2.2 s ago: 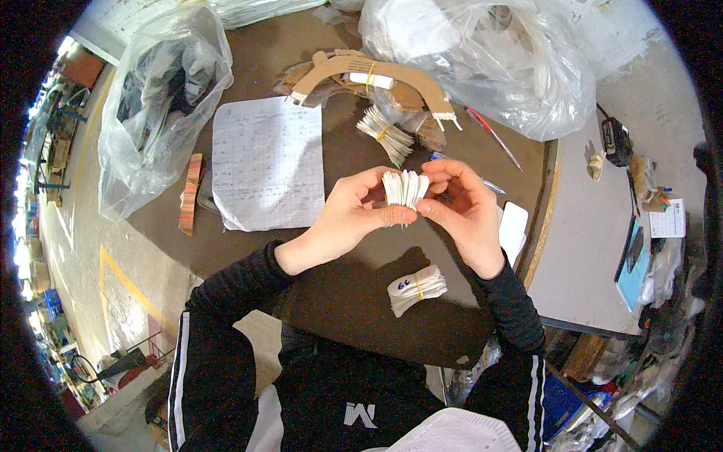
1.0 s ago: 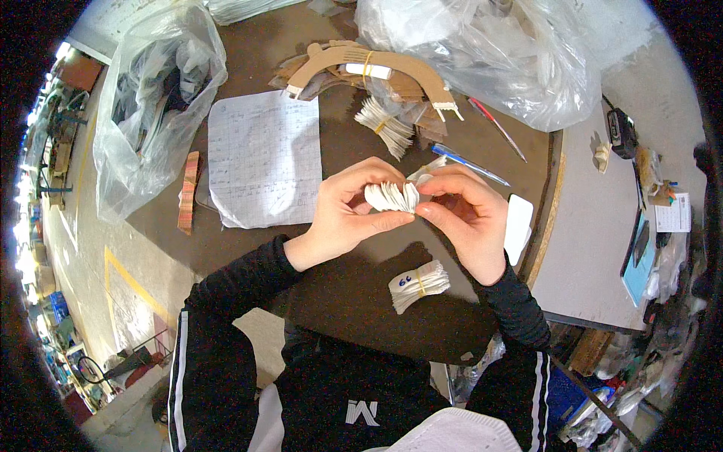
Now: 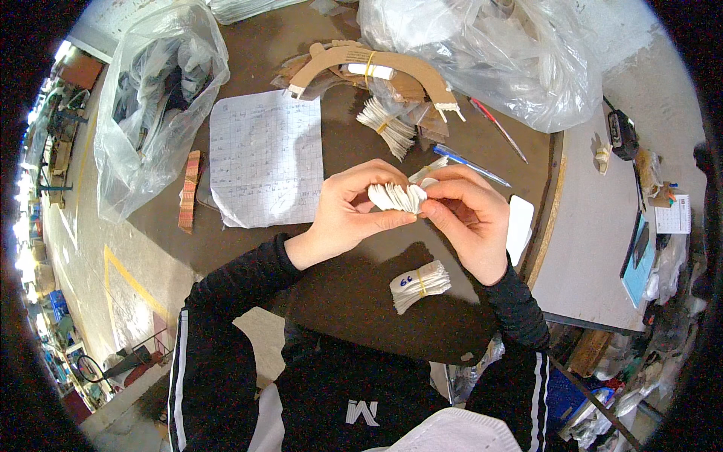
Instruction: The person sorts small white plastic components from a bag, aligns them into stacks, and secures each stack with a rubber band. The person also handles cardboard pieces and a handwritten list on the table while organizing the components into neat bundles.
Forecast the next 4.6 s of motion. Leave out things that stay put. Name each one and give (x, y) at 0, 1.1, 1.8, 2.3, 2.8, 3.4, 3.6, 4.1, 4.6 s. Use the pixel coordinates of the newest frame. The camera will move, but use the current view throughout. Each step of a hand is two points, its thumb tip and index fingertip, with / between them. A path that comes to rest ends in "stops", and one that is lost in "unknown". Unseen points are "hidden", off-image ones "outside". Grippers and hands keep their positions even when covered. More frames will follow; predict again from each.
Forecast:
left hand: (412, 223)/(404, 195) (408, 227)/(412, 195) (407, 229)/(411, 197) (412, 225)/(415, 192) (414, 217)/(416, 193) stops

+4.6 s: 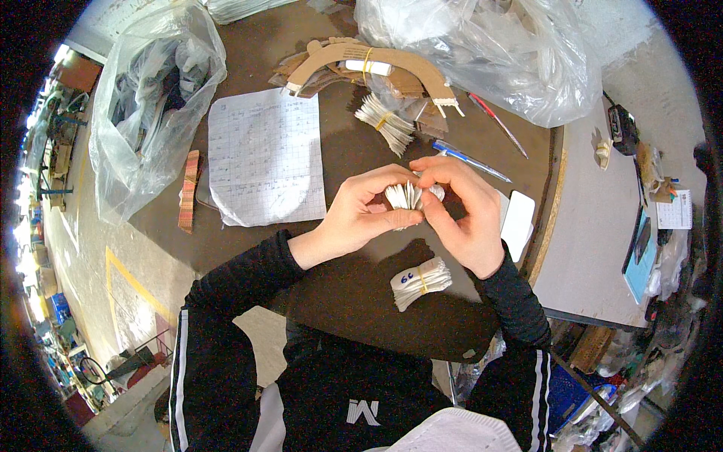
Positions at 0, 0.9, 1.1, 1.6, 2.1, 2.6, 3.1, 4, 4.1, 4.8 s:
left hand: (418, 223)/(421, 191) (410, 206)/(407, 169) (410, 209)/(408, 170) (411, 206)/(408, 170) (410, 208)/(407, 172) (412, 215)/(403, 179) (408, 215)/(405, 178) (414, 213)/(411, 174) stops

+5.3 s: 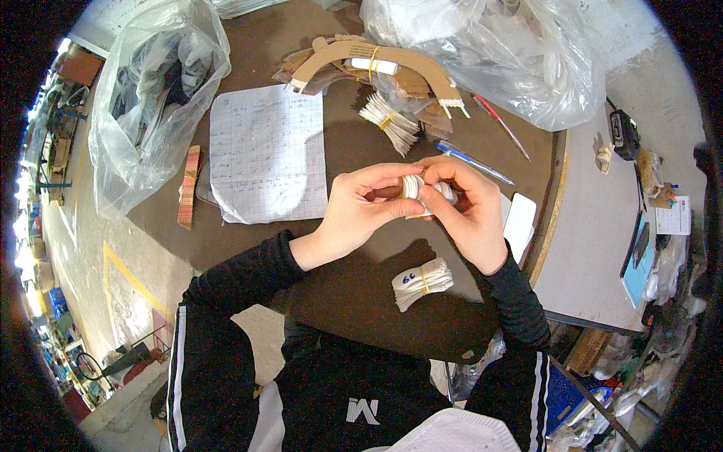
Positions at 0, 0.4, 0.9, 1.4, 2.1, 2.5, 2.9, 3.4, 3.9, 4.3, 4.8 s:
rubber-banded stack of white pieces: (424, 190) (422, 190) (424, 191) (425, 193) (427, 197) (428, 194) (430, 195) (381, 137) (416, 167) (420, 158) (379, 92)
left hand: (415, 210)/(418, 169) (417, 210)/(419, 169) (419, 210)/(422, 171) (416, 212)/(420, 171) (415, 214)/(417, 175) (417, 214)/(422, 172) (417, 213)/(419, 174) (380, 154)/(366, 89) (429, 206)/(416, 134) (429, 197)/(429, 127) (395, 128)/(375, 74)
right hand: (425, 192)/(427, 182) (426, 190)/(429, 176) (427, 188)/(431, 177) (424, 192)/(429, 179) (423, 194)/(427, 182) (426, 195)/(430, 184) (422, 196)/(430, 184) (452, 170)/(453, 157) (424, 199)/(422, 183) (436, 184)/(443, 181) (519, 168)/(509, 150)

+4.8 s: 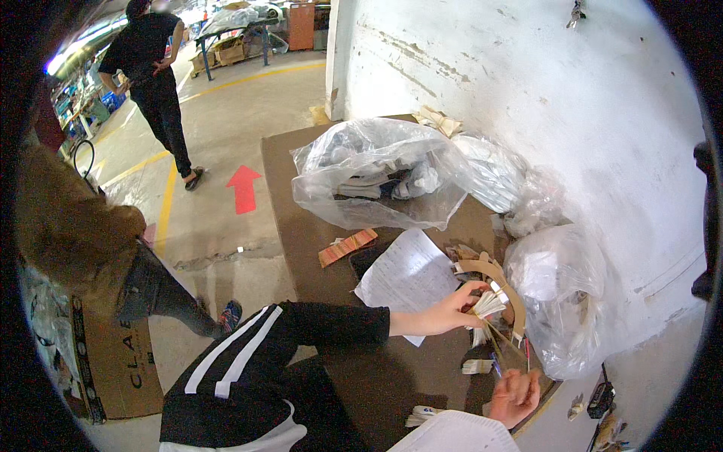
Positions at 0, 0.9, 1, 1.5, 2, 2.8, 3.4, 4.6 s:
rubber-banded stack of white pieces: (488, 304) (471, 370) (479, 360) (472, 360) (469, 333) (471, 342) hidden (469, 338)
rubber-banded stack of white pieces: (477, 366) hidden hidden hidden (468, 363) (459, 359) (465, 359) (484, 364)
left hand: (480, 327)/(491, 292) (455, 380)/(480, 350) (463, 369)/(484, 345) (464, 365)/(482, 345) (468, 333)/(476, 324) (458, 372)/(477, 328) (470, 355)/(470, 350) (472, 332)/(478, 344)
right hand: (525, 382)/(526, 370) (462, 380)/(479, 365) (481, 379)/(506, 358) (488, 370)/(511, 347) (471, 378)/(480, 356) (459, 376)/(471, 357) (469, 372)/(476, 356) (486, 370)/(495, 368)

